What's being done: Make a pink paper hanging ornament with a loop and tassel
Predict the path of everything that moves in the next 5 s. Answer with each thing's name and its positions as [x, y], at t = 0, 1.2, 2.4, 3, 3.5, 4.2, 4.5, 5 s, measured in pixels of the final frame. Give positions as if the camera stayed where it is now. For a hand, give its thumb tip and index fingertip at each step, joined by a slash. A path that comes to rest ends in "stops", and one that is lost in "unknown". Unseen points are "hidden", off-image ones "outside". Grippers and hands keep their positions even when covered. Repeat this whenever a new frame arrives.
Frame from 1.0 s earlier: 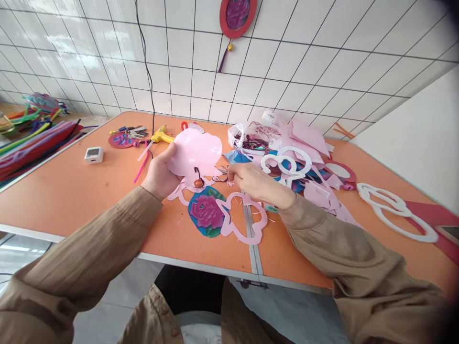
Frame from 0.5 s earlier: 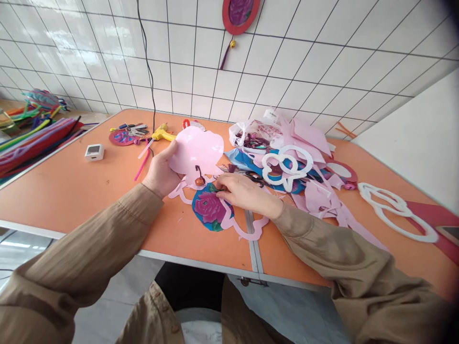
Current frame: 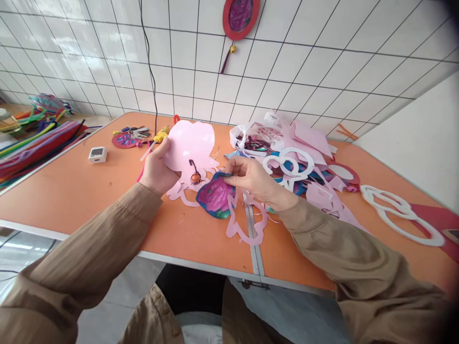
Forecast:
pink paper ornament with red loop and tassel: [191, 150] [206, 187] [202, 139] [211, 144] [213, 145] [212, 189] [195, 180] [195, 182]
blue cutout with pink flower print: [216, 195] [212, 163] [210, 163] [214, 167] [215, 169] [216, 164] [231, 161] [241, 159]
left hand: [170, 135]/[180, 130] [197, 156]/[203, 163] [199, 155]/[203, 155] [203, 160]/[205, 162] [207, 158]/[204, 169] [206, 160]/[198, 169] [198, 170]/[192, 173] [235, 181]/[229, 149]
right hand: [221, 181]/[227, 174] [224, 164]/[225, 136] [237, 139]/[234, 144] [225, 154]/[230, 162] [223, 161]/[235, 169] [232, 154]/[254, 166] [239, 148]/[255, 161] [241, 149]/[263, 159]

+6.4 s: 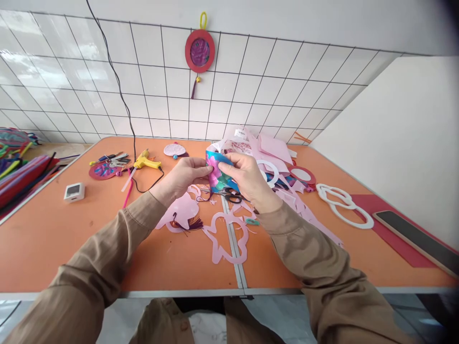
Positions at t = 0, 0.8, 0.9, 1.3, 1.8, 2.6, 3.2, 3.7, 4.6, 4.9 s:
blue cutout with pink flower print: [219, 172] [214, 175] [213, 176] [204, 167] [202, 166] stops
white flower-shaped frame: [252, 190] [252, 190] [252, 190] [252, 190] [252, 190] [252, 190] [252, 190] [251, 185] [256, 179] [281, 185]
left hand: [221, 169]/[215, 172] [220, 176]/[213, 172] [219, 179]/[211, 174] [210, 169]/[202, 168] [208, 164]/[200, 166] [209, 163]/[202, 168] [207, 163]/[200, 163] stops
right hand: [212, 164]/[215, 168] [210, 175]/[213, 169] [211, 173]/[213, 168] [235, 145]/[238, 159] [235, 158]/[244, 159] [237, 163]/[247, 162] [236, 194]/[229, 194] [240, 175]/[236, 172] [256, 171]/[252, 169] [287, 167]/[279, 163]

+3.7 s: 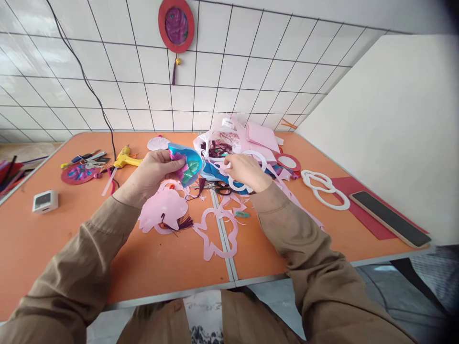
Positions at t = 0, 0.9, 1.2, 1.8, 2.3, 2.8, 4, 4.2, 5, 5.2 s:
blue cutout with pink flower print: [186, 164] [186, 164] [185, 163] [180, 159] [172, 152] [174, 153] [176, 151] [166, 144] [175, 185] [175, 196]
black-handled scissors: [217, 186] [217, 186] [217, 186] [213, 185] [219, 185] hidden [218, 156] [210, 171] [210, 194] [210, 199]
white flower-shaped frame: [239, 181] [244, 172] [268, 176] [276, 175] stops
loose dark purple tassel: [201, 186] [201, 186] [201, 186] [201, 186] [204, 179] [185, 189] [185, 189] [185, 189] hidden hidden
left hand: [194, 165]/[184, 165] [193, 162]/[184, 164] [192, 163]/[184, 162] [186, 157]/[179, 158] [174, 147]/[173, 149] [177, 148]/[175, 151] [182, 149]/[175, 150] [169, 141]/[164, 143] [190, 178]/[175, 180] [189, 190]/[176, 190]
right hand: [228, 168]/[224, 166] [244, 163]/[240, 161] [274, 157]/[267, 153] [223, 189]/[220, 185] [232, 189]/[227, 186] unknown

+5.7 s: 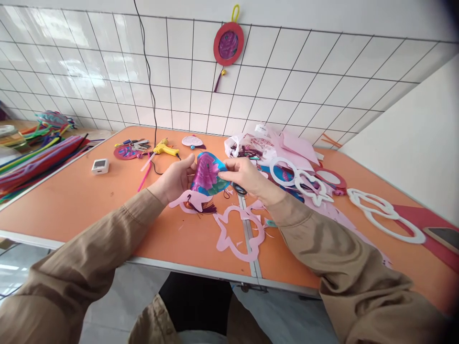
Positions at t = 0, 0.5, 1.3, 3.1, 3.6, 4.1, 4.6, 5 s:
pink paper ornament with red loop and tassel: [192, 199] [192, 199] [192, 199] [199, 202] [207, 169] [221, 138] [226, 143] [229, 141]
blue cutout with pink flower print: [208, 175] [200, 183] [194, 189] [198, 188] [207, 164] [221, 134] [227, 139] [232, 137]
left hand: [199, 152]/[195, 168] [194, 176]/[194, 168] [180, 177]/[178, 178] [194, 179]/[194, 173] [204, 160]/[202, 144] [231, 130]/[220, 128] [232, 128]/[224, 132] [237, 125]/[227, 134]
right hand: [217, 176]/[222, 177] [211, 184]/[213, 186] [210, 191]/[206, 183] [209, 184]/[206, 179] [212, 160]/[216, 161] [226, 131]/[230, 131] [238, 125]/[236, 128] [240, 118]/[243, 132]

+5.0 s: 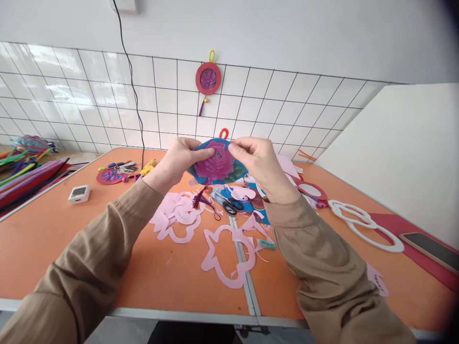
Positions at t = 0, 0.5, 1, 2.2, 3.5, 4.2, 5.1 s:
pink paper ornament with red loop and tassel: [214, 164] [209, 161] [210, 161] [219, 169] [223, 162] [218, 171] [229, 147]
blue cutout with pink flower print: [217, 161] [211, 155] [212, 156] [219, 167] [225, 162] [219, 169] [231, 159]
left hand: [220, 151]/[212, 159] [212, 143]/[204, 153] [215, 144]/[205, 152] [226, 154]/[212, 164] [214, 159]/[203, 163] [218, 163]/[210, 170] [210, 148]/[210, 155]
right hand: [222, 145]/[227, 157] [227, 141]/[245, 160] [220, 147]/[230, 157] [218, 145]/[228, 158] [229, 139]/[236, 153] [218, 145]/[226, 157] [244, 141]/[242, 145]

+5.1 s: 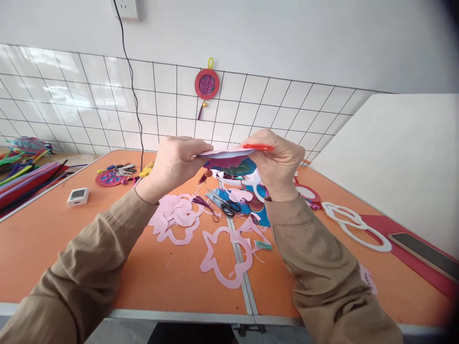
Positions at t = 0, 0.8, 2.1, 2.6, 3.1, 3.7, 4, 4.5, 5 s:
pink paper ornament with red loop and tassel: [228, 153] [230, 153] [216, 177] [192, 179] [175, 201] [180, 204] stops
blue cutout with pink flower print: [229, 163] [231, 165] [218, 175] [215, 174] [223, 174] [228, 165] [221, 166] [228, 166] [228, 166]
left hand: [210, 153]/[209, 159] [213, 155]/[209, 162] [214, 131]/[205, 169] [208, 165]/[196, 170] [178, 188]/[165, 186] [222, 150]/[217, 164] [222, 162]/[216, 166] [215, 148]/[215, 149] unknown
right hand: [242, 147]/[239, 150] [240, 146]/[239, 151] [218, 159]/[223, 164] [222, 156]/[243, 173] [229, 157]/[252, 169] [227, 149]/[249, 164] [221, 150]/[235, 164] [225, 146]/[231, 157] [221, 148]/[225, 157]

